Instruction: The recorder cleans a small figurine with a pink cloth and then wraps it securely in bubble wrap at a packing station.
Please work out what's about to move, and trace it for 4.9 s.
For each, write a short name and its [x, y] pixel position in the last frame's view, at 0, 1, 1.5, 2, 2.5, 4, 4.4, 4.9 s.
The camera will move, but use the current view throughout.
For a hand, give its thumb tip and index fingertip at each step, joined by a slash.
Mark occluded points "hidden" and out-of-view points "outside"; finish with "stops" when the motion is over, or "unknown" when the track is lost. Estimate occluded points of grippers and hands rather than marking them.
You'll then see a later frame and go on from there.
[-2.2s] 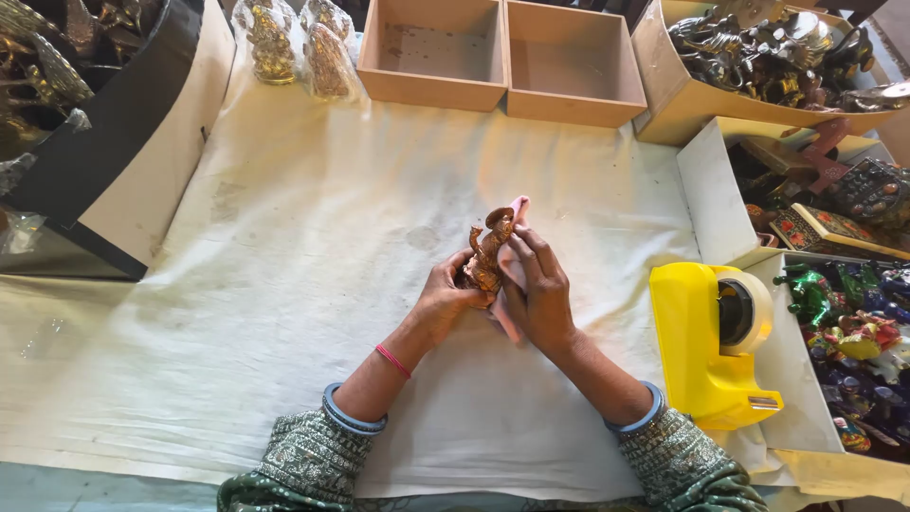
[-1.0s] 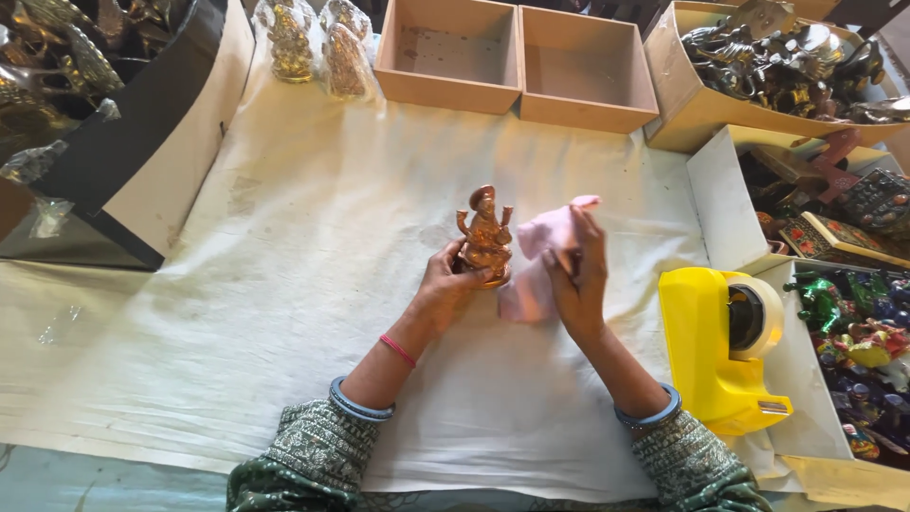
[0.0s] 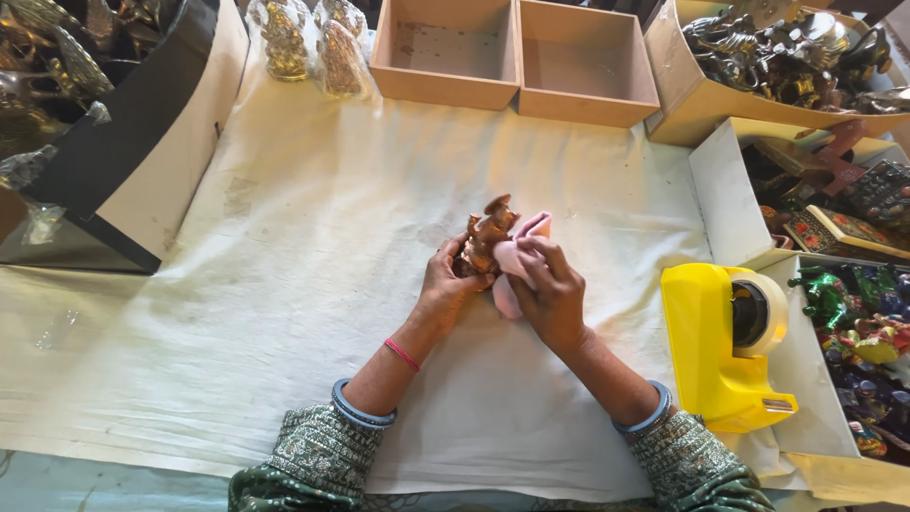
copper-colored deity figurine: [486, 242] [500, 265] [476, 238] [503, 250] [484, 243] [465, 245] [469, 233] [468, 236]
pink cloth: [516, 259] [535, 296] [500, 287] [527, 300] [503, 286] [500, 273] [490, 265] [484, 261]
left hand: [494, 277]/[481, 229] [491, 265]/[493, 232] [467, 239]/[473, 224] [459, 236]/[492, 231] [456, 252]/[466, 221] [433, 254]/[430, 221] [437, 255]/[431, 218] [416, 229]/[437, 220]
right hand: [511, 271]/[516, 247] [546, 247]/[519, 235] [504, 274]/[501, 259] [526, 252]/[524, 256] [498, 275]/[507, 260] [495, 271]/[491, 252] [468, 303]/[459, 284] [467, 311]/[445, 290]

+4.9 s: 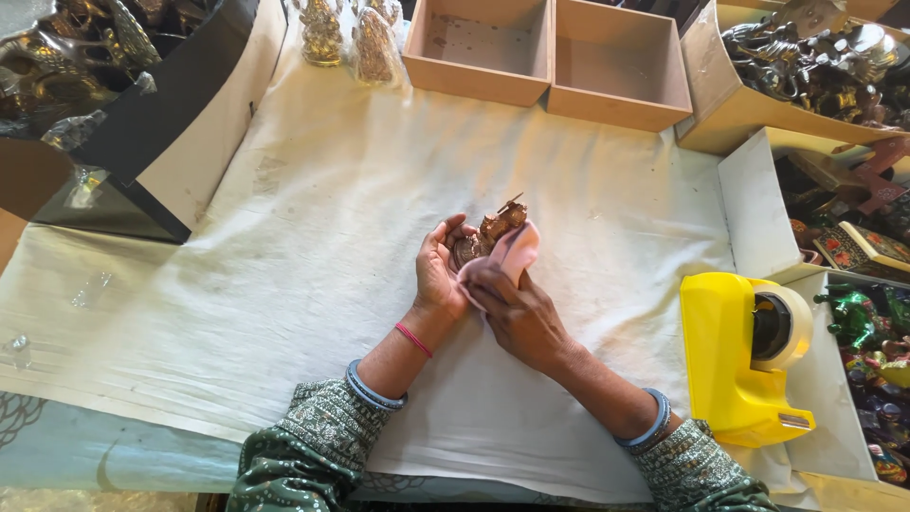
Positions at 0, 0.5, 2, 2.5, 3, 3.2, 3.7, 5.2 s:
copper-colored deity figurine: [491, 235] [489, 246] [494, 244] [494, 236] [498, 255] [496, 255] [510, 237] [510, 265]
pink cloth: [506, 260] [533, 241] [546, 255] [528, 257] [570, 227] [572, 226] [561, 243] [553, 252]
left hand: [439, 225]/[460, 217] [464, 239]/[463, 217] [467, 241]/[468, 218] [469, 244]/[470, 221] [473, 249]/[476, 226] [472, 248]/[475, 226] [512, 246]/[489, 229] [499, 240]/[507, 215]
right hand: [486, 310]/[466, 287] [520, 261]/[522, 223] [551, 262]/[541, 242] [501, 299]/[494, 277] [529, 255]/[536, 234] [524, 257]/[537, 233] [525, 253]/[530, 248] [533, 272]/[524, 251]

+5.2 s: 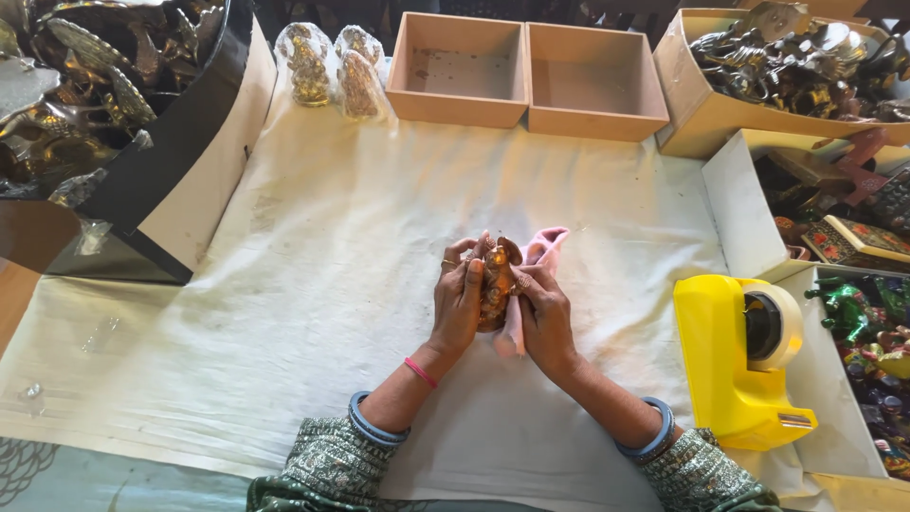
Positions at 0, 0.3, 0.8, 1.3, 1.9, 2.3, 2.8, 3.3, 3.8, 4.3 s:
copper-colored deity figurine: [493, 283] [482, 269] [464, 267] [486, 291] [483, 294] [477, 290] [478, 295] [490, 306] [482, 288] [495, 275]
left hand: [480, 260]/[488, 235] [464, 256]/[463, 226] [443, 240]/[473, 231] [475, 258]/[500, 232] [474, 260]/[495, 228] [472, 254]/[503, 232] [473, 264]/[513, 248] [489, 273]/[511, 270] [466, 251]/[492, 238] [476, 262]/[475, 230]
right hand: [516, 288]/[507, 268] [505, 301]/[499, 279] [536, 289]/[527, 276] [513, 301]/[496, 281] [516, 292]/[504, 283] [508, 302]/[503, 278] [537, 282]/[532, 266] [525, 289]/[520, 259] [526, 301]/[517, 281] [513, 285]/[519, 269]

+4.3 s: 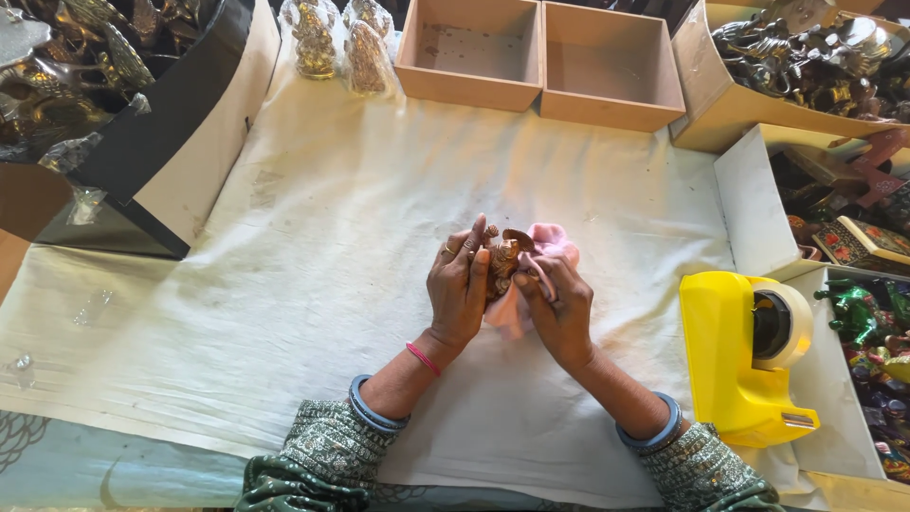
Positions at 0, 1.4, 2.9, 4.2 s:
pink cloth: [542, 257] [539, 246] [552, 253] [569, 264]
left hand: [483, 249]/[483, 215] [506, 276]/[497, 237] [515, 291]/[502, 239] [511, 298]/[499, 242]
right hand: [519, 273]/[526, 256] [504, 283]/[492, 255] [530, 282]/[519, 267] [535, 284]/[541, 269]

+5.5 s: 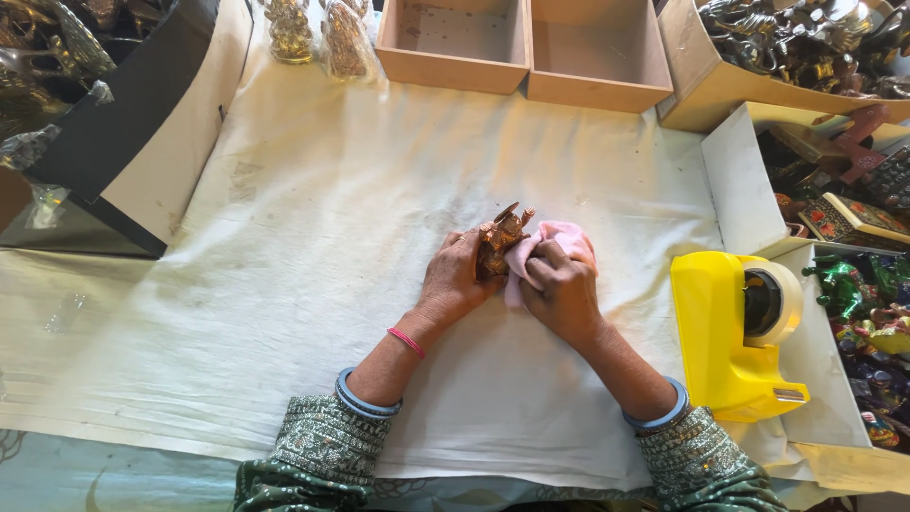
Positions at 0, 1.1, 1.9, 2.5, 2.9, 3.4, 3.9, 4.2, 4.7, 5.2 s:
copper-colored deity figurine: [498, 243] [498, 246] [506, 223] [504, 197] [538, 204] [534, 208] [525, 202] [515, 201] [516, 197] [514, 193]
pink cloth: [547, 249] [554, 229] [555, 216] [552, 200] [576, 211] [585, 203] [589, 200] [559, 206] [575, 225] [572, 220]
left hand: [502, 280]/[493, 226] [509, 280]/[492, 225] [500, 209]/[506, 199] [501, 201]/[513, 186] [526, 214]/[512, 172] [539, 227]/[518, 171] [535, 224]/[511, 169] [528, 224]/[501, 171] [523, 215]/[503, 168] [525, 216]/[494, 162]
right hand: [527, 274]/[522, 262] [539, 251]/[527, 223] [544, 239]/[543, 211] [525, 242]/[541, 198] [574, 219]/[561, 205] [567, 237]/[566, 202] [555, 235]/[565, 198] [542, 246]/[535, 231] [559, 228]/[557, 206] [533, 264]/[515, 237]

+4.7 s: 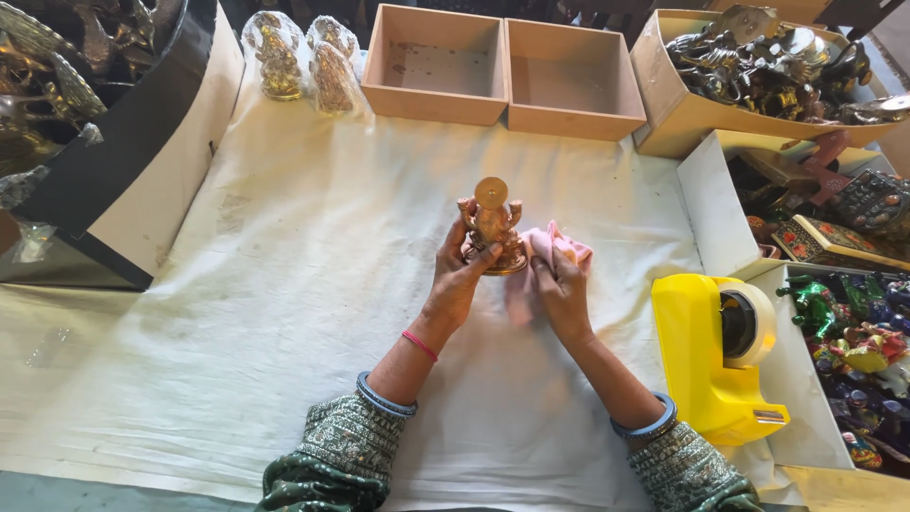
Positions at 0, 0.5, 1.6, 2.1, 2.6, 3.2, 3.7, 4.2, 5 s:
copper-colored deity figurine: [492, 230] [490, 227] [485, 236] [471, 234] [511, 263] [514, 266] [487, 239] [485, 230] [491, 232]
pink cloth: [552, 256] [545, 253] [555, 257] [513, 268] [551, 304] [549, 298] [548, 268] [544, 252] [514, 266]
left hand: [499, 249]/[480, 202] [500, 249]/[471, 197] [498, 239]/[505, 228] [485, 239]/[488, 223] [516, 273]/[523, 239] [500, 250]/[516, 254] [467, 224]/[487, 220] [464, 221]/[480, 217] [481, 227]/[490, 226]
right hand: [536, 259]/[534, 238] [509, 297]/[491, 270] [501, 281]/[521, 248] [510, 275]/[514, 247] [540, 255]/[512, 246] [536, 261]/[528, 243] [573, 237]/[562, 231] [544, 266]/[536, 241] [511, 297]/[498, 269]

